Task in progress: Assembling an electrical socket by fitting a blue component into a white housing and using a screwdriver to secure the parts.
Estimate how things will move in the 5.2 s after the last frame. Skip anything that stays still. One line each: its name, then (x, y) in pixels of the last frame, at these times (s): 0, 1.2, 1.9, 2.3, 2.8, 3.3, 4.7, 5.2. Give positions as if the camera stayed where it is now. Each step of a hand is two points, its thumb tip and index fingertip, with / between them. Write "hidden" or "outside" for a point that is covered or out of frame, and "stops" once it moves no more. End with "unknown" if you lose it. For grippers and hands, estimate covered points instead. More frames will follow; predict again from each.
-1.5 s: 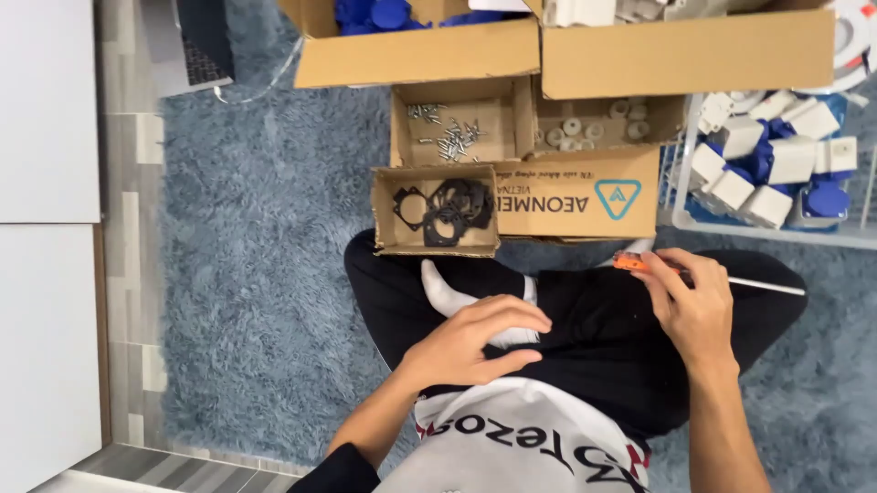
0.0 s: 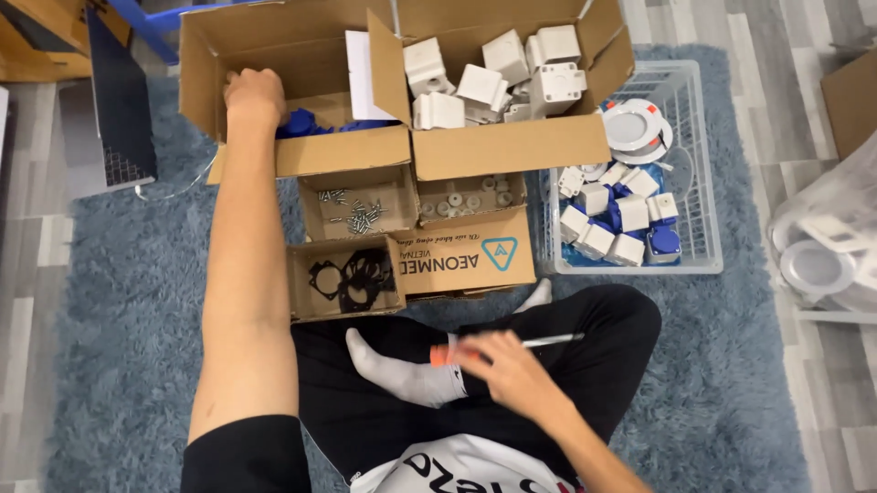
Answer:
blue socket component: hidden (477, 326) (464, 278) (464, 278) (464, 278) (464, 278) (465, 289) (466, 289)
black rubber gasket: hidden hidden hidden hidden (472, 351) (512, 321) (466, 290) (466, 290)
left hand: (275, 116)/(262, 97) (449, 337)/(470, 313) (377, 306)/(383, 278) (359, 298)/(368, 291) (452, 352)/(454, 359) (486, 321)/(476, 287) (456, 304)/(463, 297) (458, 302)/(460, 297)
right hand: (482, 365)/(454, 353) (470, 355)/(483, 302) (471, 302)/(489, 264) (484, 309)/(503, 273) (511, 380)/(517, 343) (517, 325)/(519, 326) (483, 294)/(480, 293) (481, 294)/(480, 293)

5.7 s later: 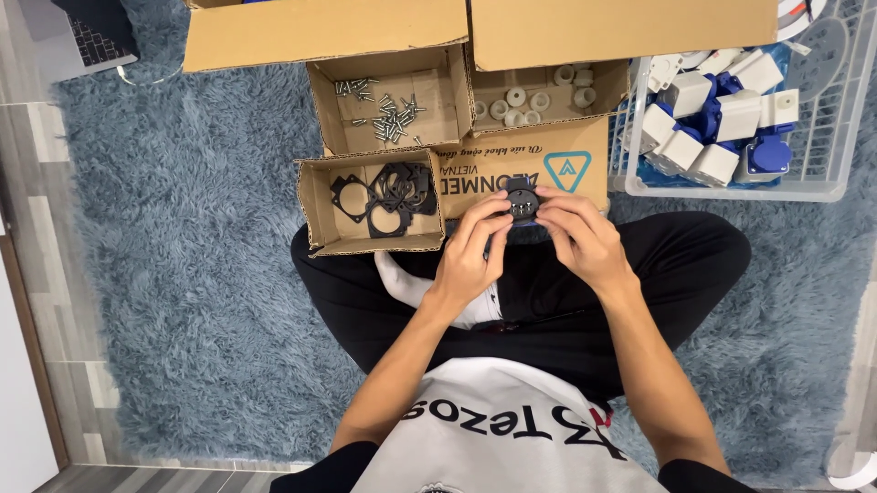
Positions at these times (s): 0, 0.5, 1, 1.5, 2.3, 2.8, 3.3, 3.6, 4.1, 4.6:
blue socket component: (522, 203) (522, 204) (519, 205) (522, 207) (531, 257) (540, 281) stops
black rubber gasket: (522, 201) (522, 203) (519, 203) (522, 205) (530, 256) (541, 281) (541, 284) (541, 287) (542, 287) (542, 280)
left hand: (510, 222)/(513, 216) (506, 223)/(513, 219) (509, 226)/(511, 225) (526, 224)/(517, 183) (545, 280)/(509, 223) (540, 295)/(520, 246) (538, 294)/(518, 253) (537, 297)/(522, 255) (537, 293)/(527, 254) (546, 299)/(529, 254)
right hand: (536, 210)/(535, 206) (544, 211)/(536, 215) (540, 216)/(531, 216) (553, 185)/(545, 176) (561, 261)/(560, 245) (563, 261)/(559, 254) (562, 261)/(560, 261) (560, 264)/(561, 264) (563, 263)/(562, 264) (565, 261)/(562, 253)

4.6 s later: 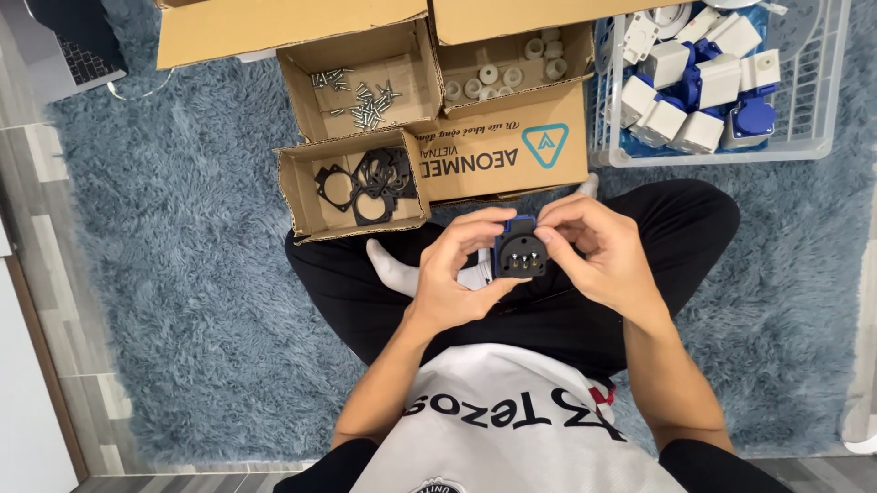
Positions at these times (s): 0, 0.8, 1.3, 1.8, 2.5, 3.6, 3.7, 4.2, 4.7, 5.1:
blue socket component: (519, 251) (515, 237) (519, 234) (511, 270) (480, 287) (516, 237) (534, 208) (529, 176) stops
black rubber gasket: (521, 252) (515, 240) (519, 237) (508, 273) (481, 291) hidden hidden hidden hidden hidden
left hand: (525, 270)/(503, 226) (494, 229)/(494, 228) (508, 259)/(502, 218) (497, 298)/(506, 233) (462, 286)/(480, 253) (532, 256)/(522, 208) (544, 224)/(538, 178) (536, 197)/(535, 148) (537, 200)/(535, 148) (543, 209)/(536, 158)
right hand: (544, 233)/(540, 225) (546, 243)/(532, 213) (541, 252)/(537, 205) (588, 101)/(578, 70) unknown

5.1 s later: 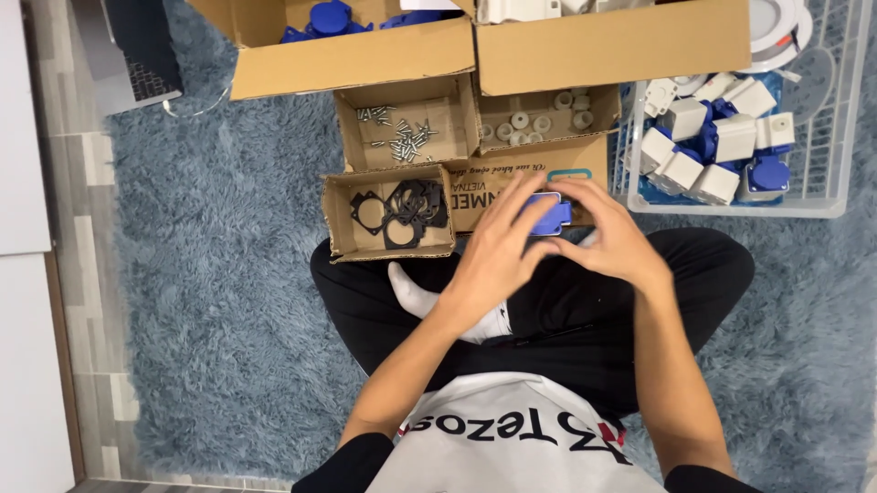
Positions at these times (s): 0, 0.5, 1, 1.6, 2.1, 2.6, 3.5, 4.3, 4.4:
blue socket component: (547, 215) (548, 213) (548, 213) (548, 213) (548, 213) (548, 213) (528, 209) (497, 209) (496, 219)
white socket housing: (545, 219) (543, 216) (543, 216) (543, 216) (543, 216) (543, 216) (525, 207) (496, 207) (494, 212)
small cardboard box of black gaskets: (389, 212) (389, 212) (328, 230) (300, 151) (350, 129) (344, 124) stops
small cardboard box of screws: (406, 125) (406, 125) (406, 125) (426, 123) (470, 111) stops
small cardboard box of white grommets: (547, 118) (547, 118) (574, 121) (593, 120) (615, 110) stops
left hand: (560, 249)/(556, 202) (399, 264)/(358, 237) (308, 281)/(287, 283) (290, 203)/(278, 206) (333, 181)/(319, 177) (344, 158)/(316, 150) (529, 245)/(524, 189) (491, 229)/(495, 191) (491, 235)/(496, 201)
right hand: (554, 244)/(552, 186) (574, 157)/(584, 126) (602, 149)/(611, 134) (619, 151)/(633, 134) (631, 134)/(651, 117) (634, 144)/(658, 121) (530, 230)/(543, 186) (511, 223)/(509, 184) (515, 228)/(516, 181)

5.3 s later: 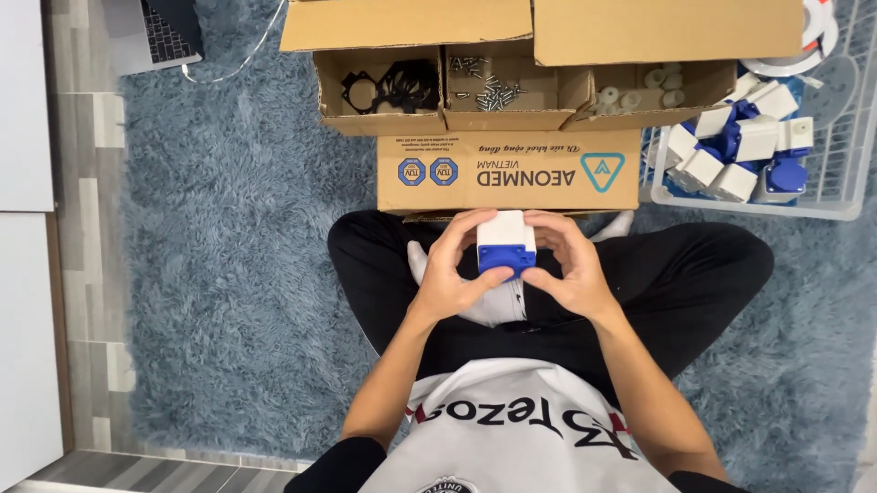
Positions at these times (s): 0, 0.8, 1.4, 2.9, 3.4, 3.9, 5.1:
orange-handled screwdriver: hidden hidden hidden (514, 326) (567, 301) (633, 127) (661, 255)
blue socket component: (506, 257) (523, 187) (534, 192) stops
white socket housing: (504, 231) (519, 191) (530, 196) stops
left hand: (517, 276)/(497, 213) (534, 215)/(516, 162) (486, 253)/(462, 226) (517, 325)/(528, 317) (524, 325)/(530, 287) (485, 273)/(482, 270) (463, 253)/(471, 226)
right hand: (515, 277)/(527, 220) (600, 310)/(607, 301) (573, 328)/(570, 331) (563, 355)/(564, 301) (619, 311)/(630, 296) (683, 151)/(723, 142) (767, 280)/(780, 265)

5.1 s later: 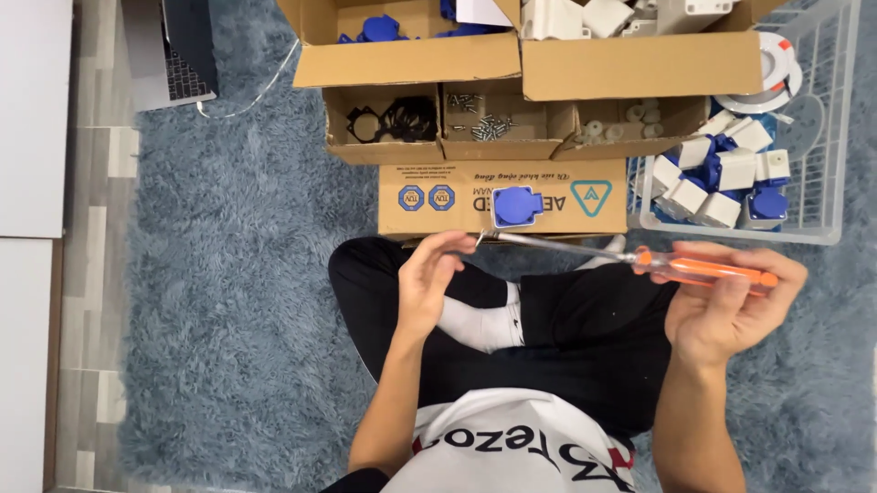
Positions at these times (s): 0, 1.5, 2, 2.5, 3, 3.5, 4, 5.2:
orange-handled screwdriver: (640, 257) (634, 262) (643, 197) (609, 171) (582, 165) (584, 160) (592, 161) (590, 166)
small metal screw: (481, 237) (515, 292) (563, 229) (561, 213) (556, 215) stops
left hand: (455, 261)/(462, 236) (509, 304)/(509, 294) (508, 238)/(515, 191) (509, 234)/(515, 195) (514, 238)/(511, 184) (517, 240)/(515, 179) (517, 240)/(516, 183) (519, 240)/(518, 185)
right hand: (737, 274)/(749, 262) (683, 263)/(726, 207) (658, 188)/(731, 131) (605, 162)/(650, 97) (580, 174)/(589, 93) (547, 153)/(599, 86) (578, 174)/(594, 92) (567, 175)/(591, 109)

